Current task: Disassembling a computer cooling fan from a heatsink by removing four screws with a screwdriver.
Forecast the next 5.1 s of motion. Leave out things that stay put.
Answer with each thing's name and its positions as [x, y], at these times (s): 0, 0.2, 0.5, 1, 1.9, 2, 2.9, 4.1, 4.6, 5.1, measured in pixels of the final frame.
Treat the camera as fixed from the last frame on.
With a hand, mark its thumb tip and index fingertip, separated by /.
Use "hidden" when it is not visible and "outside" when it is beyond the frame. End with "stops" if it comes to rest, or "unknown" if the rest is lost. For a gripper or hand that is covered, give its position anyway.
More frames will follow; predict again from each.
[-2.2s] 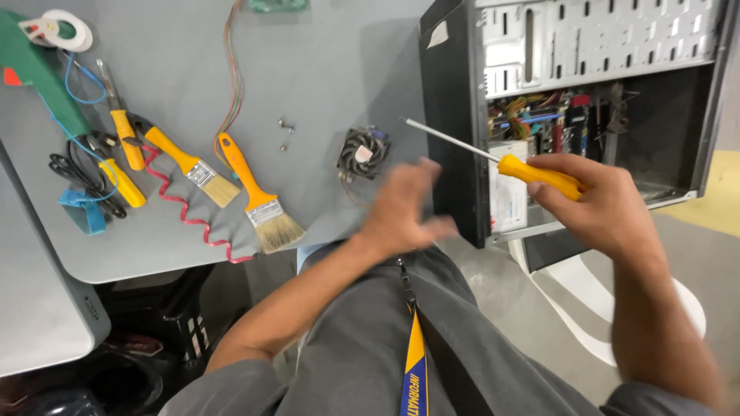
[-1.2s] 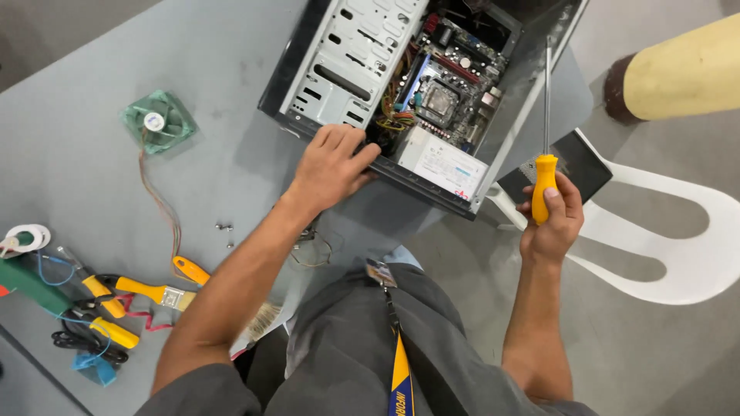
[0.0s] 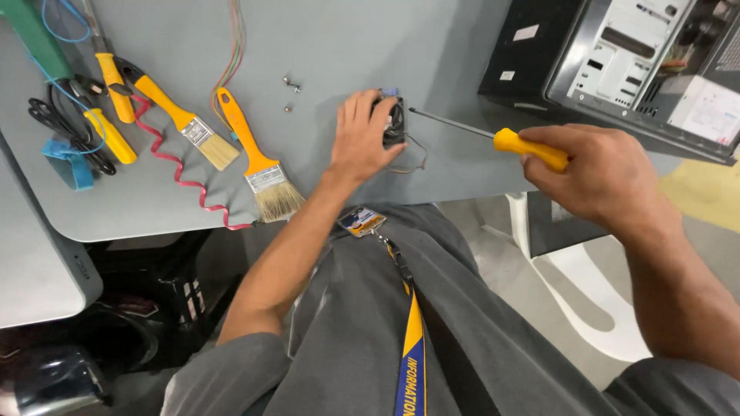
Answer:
long yellow-handled screwdriver: [497, 139] [490, 121] [482, 112] [444, 104] [421, 88] [421, 89] [383, 70] [434, 95] [438, 94] [449, 109]
right hand: [535, 160]/[524, 133] [527, 140]/[517, 111] [521, 128]/[507, 101] [491, 120]/[478, 109] [433, 101]/[443, 134] [439, 98]/[452, 135] [433, 78]/[436, 93] [525, 126]/[489, 106] [525, 100]/[489, 79] [510, 104]/[481, 88]

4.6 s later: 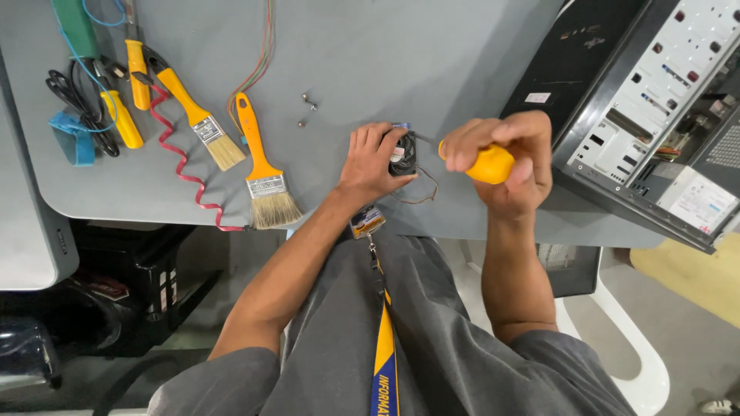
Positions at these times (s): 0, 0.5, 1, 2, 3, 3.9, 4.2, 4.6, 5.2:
long yellow-handled screwdriver: [456, 151] [464, 168] [468, 166] [479, 173] [471, 166] [502, 185] [485, 203] [501, 191] [505, 150]
black cooling fan on heatsink: [397, 153] [397, 153] [397, 154] [403, 160] [403, 160] [396, 154] [397, 152] [403, 134] [405, 124]
left hand: [415, 174]/[405, 131] [414, 176]/[406, 131] [419, 179]/[406, 131] [442, 150]/[445, 145] [446, 145]/[433, 149] [404, 164]/[412, 133] [400, 176]/[412, 133] [407, 159]/[418, 111] [410, 151]/[421, 107]
right hand: [535, 174]/[505, 147] [521, 175]/[497, 155] [531, 162]/[502, 147] [504, 193]/[501, 150] [453, 166]/[490, 139] [507, 174]/[545, 157] [482, 195]/[513, 176] [500, 181]/[535, 165] [505, 130]/[548, 114]

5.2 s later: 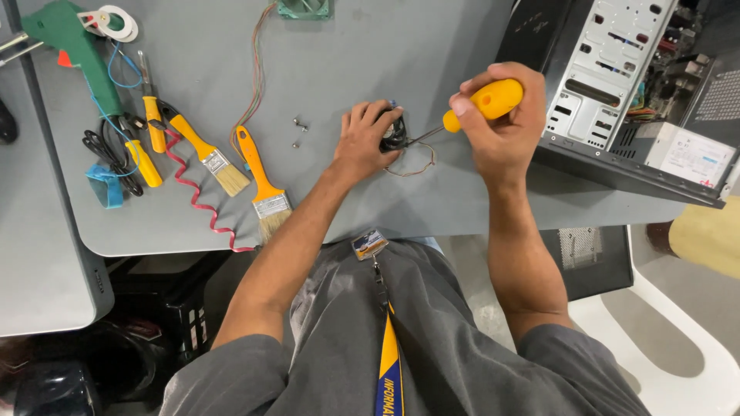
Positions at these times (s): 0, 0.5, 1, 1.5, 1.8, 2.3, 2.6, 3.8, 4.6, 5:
long yellow-handled screwdriver: [460, 118] [457, 113] [432, 145] [434, 153] [432, 141] [443, 132] [449, 129] [435, 115] [471, 180] [451, 161]
black cooling fan on heatsink: [390, 129] [389, 129] [388, 131] [390, 132] [389, 132] [390, 133] [390, 133] [391, 131] [404, 158] [410, 155]
left hand: [399, 154]/[401, 112] [398, 153]/[400, 112] [397, 153]/[400, 112] [398, 153]/[400, 110] [400, 154]/[401, 110] [400, 154]/[403, 110] [399, 155]/[402, 110] [400, 154]/[402, 110] [416, 167]/[409, 139] [421, 171]/[405, 133]
right hand: [458, 101]/[488, 76] [455, 96]/[485, 75] [484, 166]/[445, 147] [463, 186]/[435, 176] [469, 147]/[440, 159] [487, 143]/[454, 162] [513, 143]/[469, 149] [460, 156]/[440, 174] [493, 207]/[489, 193] [455, 165]/[469, 174]

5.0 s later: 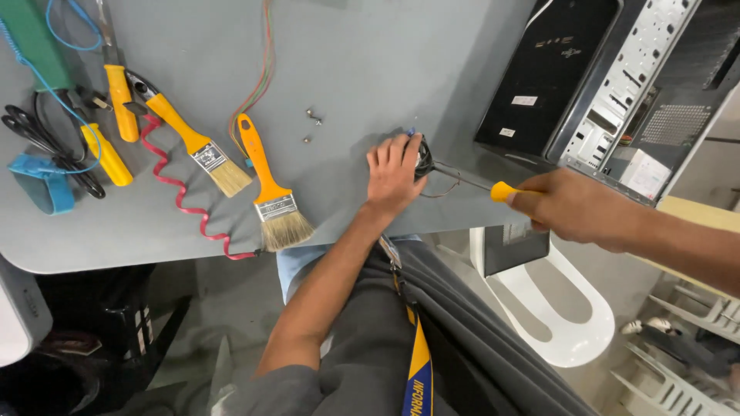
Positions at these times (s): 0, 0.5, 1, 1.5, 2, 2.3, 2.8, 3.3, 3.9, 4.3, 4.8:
long yellow-handled screwdriver: [497, 191] [485, 192] [490, 192] [490, 193] [480, 200] [482, 196] [482, 201] [487, 199] [491, 204] [505, 225] [510, 232]
right hand: [509, 200]/[508, 201] [496, 196]/[498, 220] [497, 194]/[501, 205] [498, 208]/[507, 199] [488, 218]/[507, 216] [486, 204]/[485, 175] [496, 224]/[504, 210] [503, 219]/[507, 212] [526, 207]/[516, 207] [547, 273]/[523, 233] [561, 247]/[524, 221]

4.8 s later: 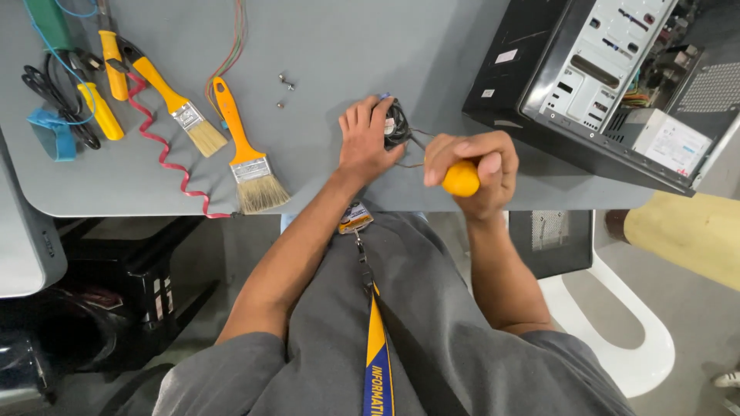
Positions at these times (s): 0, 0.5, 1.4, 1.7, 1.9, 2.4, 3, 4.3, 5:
long yellow-handled screwdriver: [446, 166] [456, 147] [463, 147] [460, 139] [474, 144] [464, 142] [475, 143] [458, 88] [477, 94]
left hand: [404, 143]/[391, 100] [405, 144]/[392, 99] [404, 143]/[391, 98] [404, 146]/[391, 99] [403, 149]/[394, 98] [423, 149]/[429, 127] [448, 141]/[439, 141] [393, 152]/[383, 96] [370, 99]/[392, 76]
right hand: [504, 181]/[463, 154] [515, 170]/[480, 146] [491, 163]/[482, 139] [514, 145]/[479, 122] [484, 148]/[502, 116] [518, 140]/[474, 121] [489, 147]/[488, 120] [497, 91]/[485, 57] [580, 67]/[506, 68]

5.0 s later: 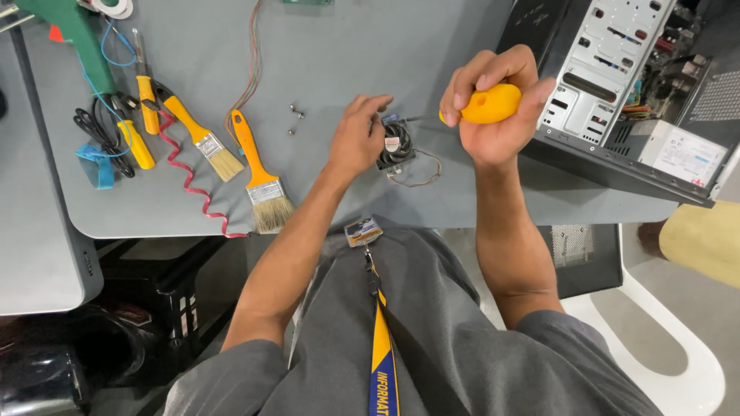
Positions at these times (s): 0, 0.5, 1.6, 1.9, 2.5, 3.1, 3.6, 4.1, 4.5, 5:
long yellow-handled screwdriver: [457, 113] [422, 122] [372, 126] [380, 129] [362, 130] [362, 126] [380, 125] [341, 126] [364, 133] [366, 121]
black cooling fan on heatsink: [392, 143] [389, 140] [376, 139] [367, 137] stops
left hand: [371, 121]/[391, 99] [379, 151]/[364, 130] [385, 150]/[370, 125] [392, 151]/[372, 130] [391, 155]/[370, 134] [392, 155]/[370, 133] [391, 152]/[370, 131] [389, 150]/[370, 130] stops
right hand: [548, 85]/[483, 88] [485, 107]/[446, 103] [386, 135]/[410, 149] [407, 134]/[414, 141] [359, 134]/[392, 126] [359, 128]/[391, 114] [412, 123]/[402, 107] [330, 148]/[351, 81] [378, 135]/[410, 134] [375, 148]/[381, 100]

